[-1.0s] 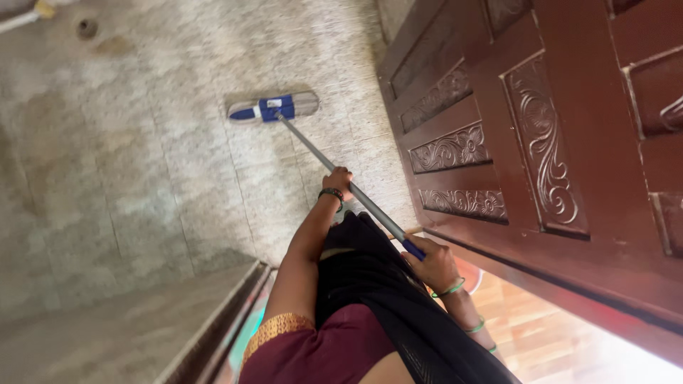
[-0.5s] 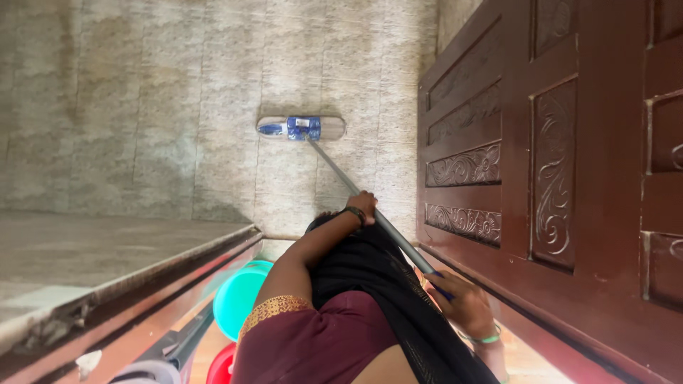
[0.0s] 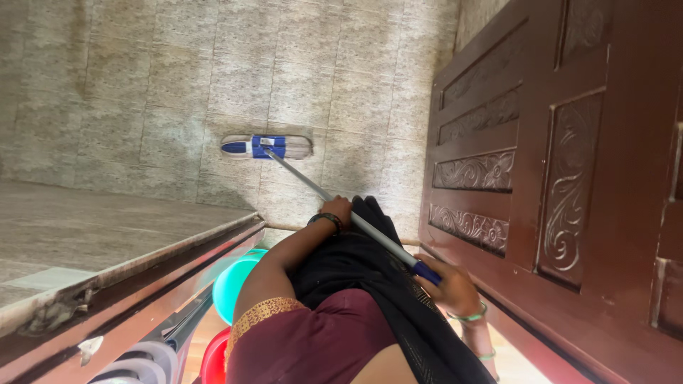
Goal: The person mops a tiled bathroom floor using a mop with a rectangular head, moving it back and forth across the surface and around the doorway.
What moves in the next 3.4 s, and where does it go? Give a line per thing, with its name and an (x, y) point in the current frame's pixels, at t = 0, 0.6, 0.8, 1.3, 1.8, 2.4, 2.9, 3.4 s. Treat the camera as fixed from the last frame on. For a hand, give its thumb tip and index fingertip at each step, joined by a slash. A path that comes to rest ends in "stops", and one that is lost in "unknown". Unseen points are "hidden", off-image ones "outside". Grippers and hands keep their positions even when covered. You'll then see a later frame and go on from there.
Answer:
blue flat mop with grey handle: (307, 182) (263, 136) (265, 134) (318, 165) (330, 171) (288, 107) (296, 108) (329, 137)
left hand: (348, 219)/(347, 213) (310, 174)/(310, 164) (312, 154)/(304, 154) (380, 196)/(377, 196) (389, 206)/(382, 205) (335, 134)/(329, 141) (341, 159)/(335, 140) (380, 189)/(381, 187)
right hand: (416, 279)/(416, 255) (371, 208)/(372, 201) (376, 217)/(375, 202) (456, 267)/(447, 238) (464, 283)/(458, 255) (401, 190)/(394, 162) (399, 202)/(398, 182) (450, 242)/(445, 211)

